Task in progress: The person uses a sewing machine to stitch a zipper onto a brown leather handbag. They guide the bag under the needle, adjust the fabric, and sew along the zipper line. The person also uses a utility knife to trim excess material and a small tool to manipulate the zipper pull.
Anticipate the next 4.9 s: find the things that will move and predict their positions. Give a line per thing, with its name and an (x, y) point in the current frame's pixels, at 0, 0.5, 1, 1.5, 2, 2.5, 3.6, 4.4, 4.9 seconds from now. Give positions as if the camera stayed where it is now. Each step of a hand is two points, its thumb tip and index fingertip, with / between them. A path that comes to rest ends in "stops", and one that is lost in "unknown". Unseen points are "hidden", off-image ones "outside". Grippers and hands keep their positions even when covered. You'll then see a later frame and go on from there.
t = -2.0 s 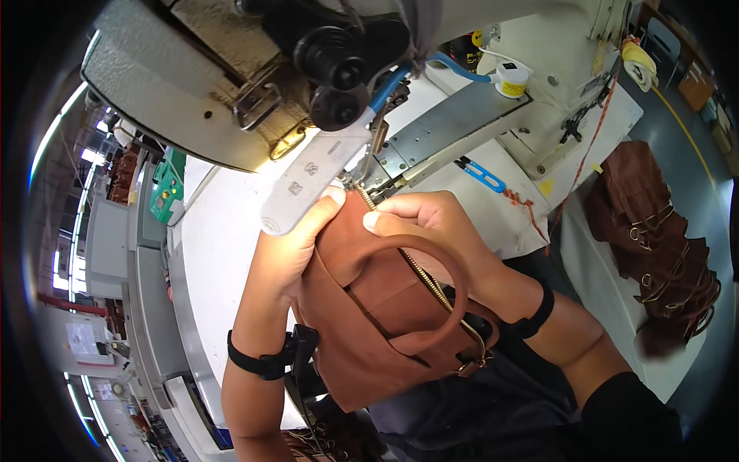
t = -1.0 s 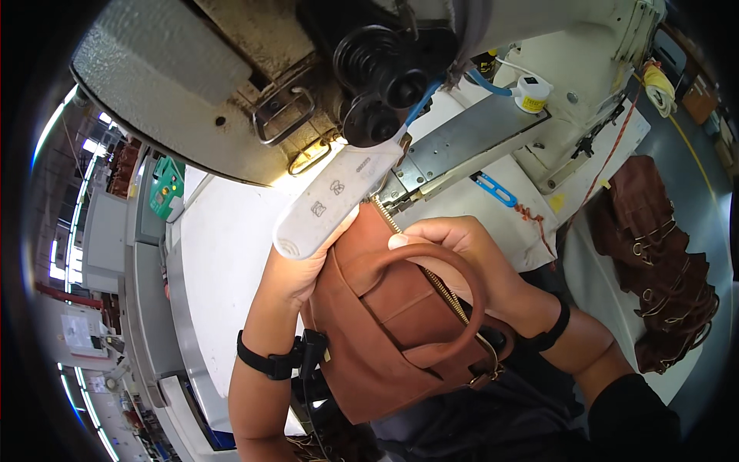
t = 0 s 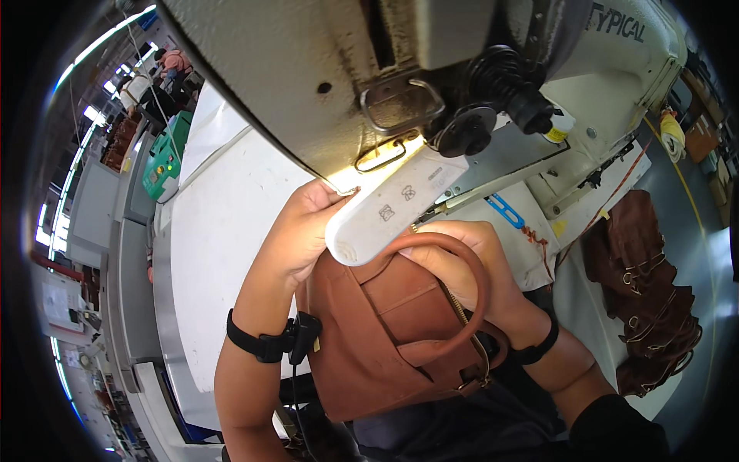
brown leather handbag: (390, 323) (370, 309) (375, 308) (376, 314) (398, 325) (391, 350) (402, 338) (381, 315) (369, 294)
left hand: (363, 193)/(373, 182) (374, 182)/(383, 171) (376, 183)/(377, 175) (360, 186)/(350, 176) (375, 400)/(366, 388) (435, 376)/(420, 371) (395, 350)/(409, 307) (477, 389)/(418, 321) (471, 364)/(411, 297)
right hand: (408, 250)/(398, 250) (412, 228)/(402, 229) (417, 227)/(410, 226) (451, 291)/(442, 285) (471, 347)/(461, 363) (467, 356)/(450, 377) (454, 353)/(457, 375) (462, 362)/(466, 389) (452, 340)/(461, 372)

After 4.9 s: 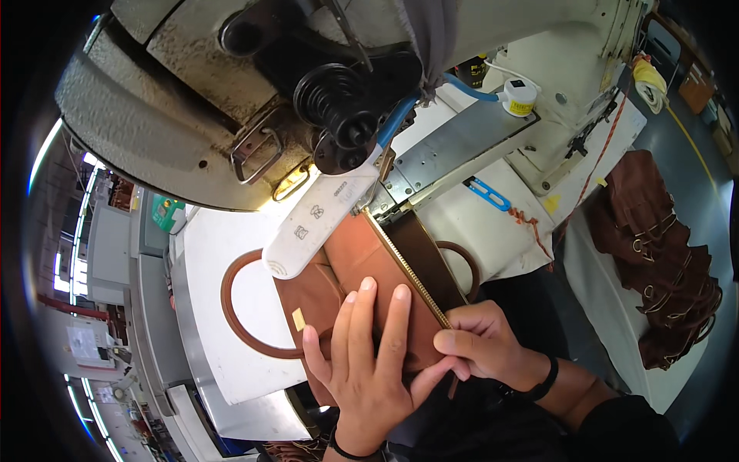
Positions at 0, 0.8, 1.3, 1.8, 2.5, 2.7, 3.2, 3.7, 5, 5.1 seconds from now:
brown leather handbag: (352, 295) (335, 280) (335, 275) (311, 272) (300, 239) (298, 235) (295, 257) (291, 256) (293, 269) (291, 262)
left hand: (460, 355)/(392, 294) (432, 317)/(366, 251) (418, 300)/(367, 243) (388, 271)/(368, 235) (396, 257)/(354, 226) (367, 255)/(354, 233) (356, 256)/(361, 234) (351, 241)/(352, 223) (343, 233)/(348, 218) (344, 232)/(349, 216)
right hand: (437, 333)/(451, 363) (412, 293)/(431, 325) (403, 279)/(422, 313) (382, 245)/(391, 276) (387, 217)/(376, 235) (389, 228)/(384, 236) (380, 230)/(376, 243) (375, 216)/(375, 243) (376, 214)/(389, 243) (378, 213)/(390, 241)

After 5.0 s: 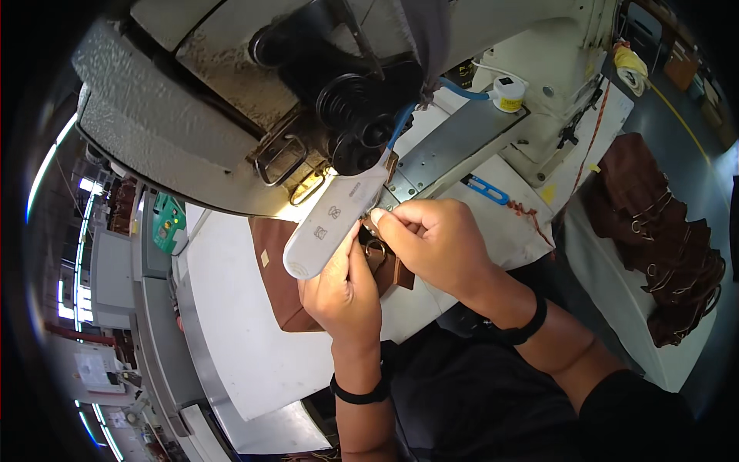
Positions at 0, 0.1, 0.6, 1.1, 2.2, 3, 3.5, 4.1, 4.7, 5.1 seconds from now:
brown leather handbag: (303, 277) (300, 270) (307, 272) (359, 266) (394, 317) (407, 318) (417, 320) (413, 312) (410, 312) (408, 305)
left hand: (349, 238)/(352, 223) (349, 237)/(353, 220) (347, 233)/(349, 218) (334, 228)/(340, 211) (343, 219)/(349, 224) (332, 236)/(339, 244) (353, 252)/(347, 255) (374, 248)/(363, 249) (377, 242)/(363, 246) (377, 232)/(358, 244)
right hand: (380, 216)/(394, 244) (382, 216)/(395, 242) (381, 215)/(407, 245) (383, 219)/(401, 244) (393, 178)/(408, 177) (439, 228)/(419, 223) (410, 257)/(430, 255) (422, 247)/(428, 239) (406, 231)/(409, 235) (413, 215)/(447, 219)

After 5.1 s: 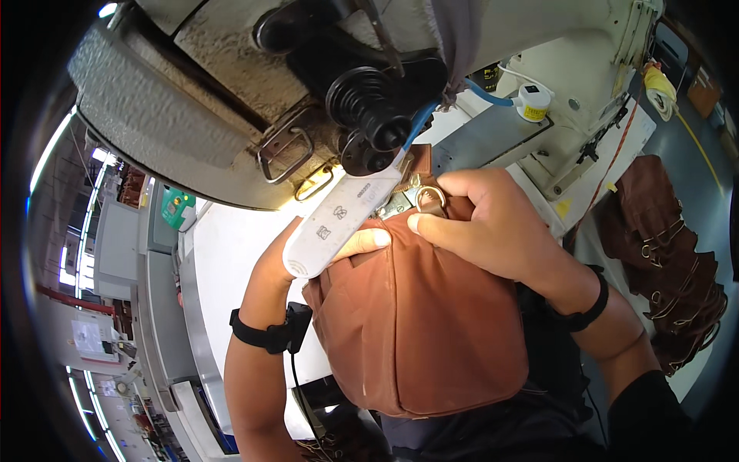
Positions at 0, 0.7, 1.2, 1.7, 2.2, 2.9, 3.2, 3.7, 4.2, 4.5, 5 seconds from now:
brown leather handbag: (410, 310) (412, 309) (412, 303) (410, 308) (415, 306) (377, 287) (344, 272) (327, 250) (327, 260) (327, 255) (338, 249)
left hand: (386, 232)/(366, 241) (384, 237)/(375, 182) (385, 228)/(361, 235) (393, 236)/(381, 176) (382, 235)/(373, 174) (334, 304)/(313, 241) (321, 335)/(321, 297) (393, 284)/(369, 234) (386, 272)/(366, 229) (392, 271)/(369, 226) (398, 265)/(357, 225)
right hand: (425, 219)/(459, 227) (428, 194)/(441, 166) (430, 180)/(399, 184) (409, 200)/(421, 187) (404, 194)/(416, 183) (437, 255)/(444, 227) (400, 247)/(388, 243) (391, 257)/(394, 263) (395, 234)/(406, 262) (393, 208)/(408, 240) (398, 257)/(379, 252)

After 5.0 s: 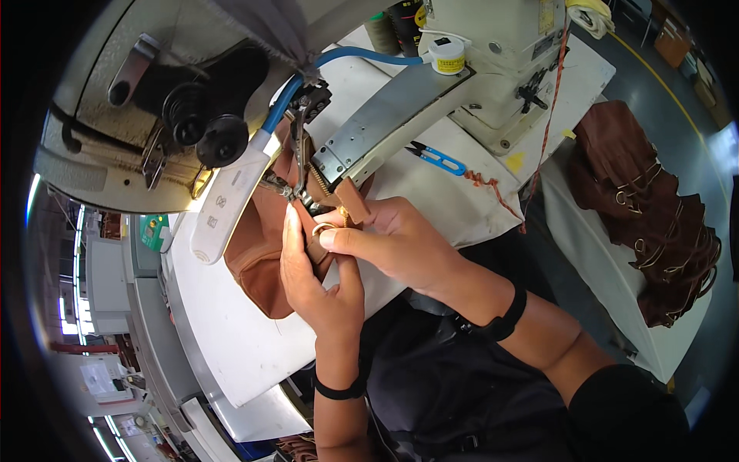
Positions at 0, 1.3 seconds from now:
brown leather handbag: (275, 237) (267, 253)
right hand: (327, 236)/(312, 234) (329, 220)/(320, 226)

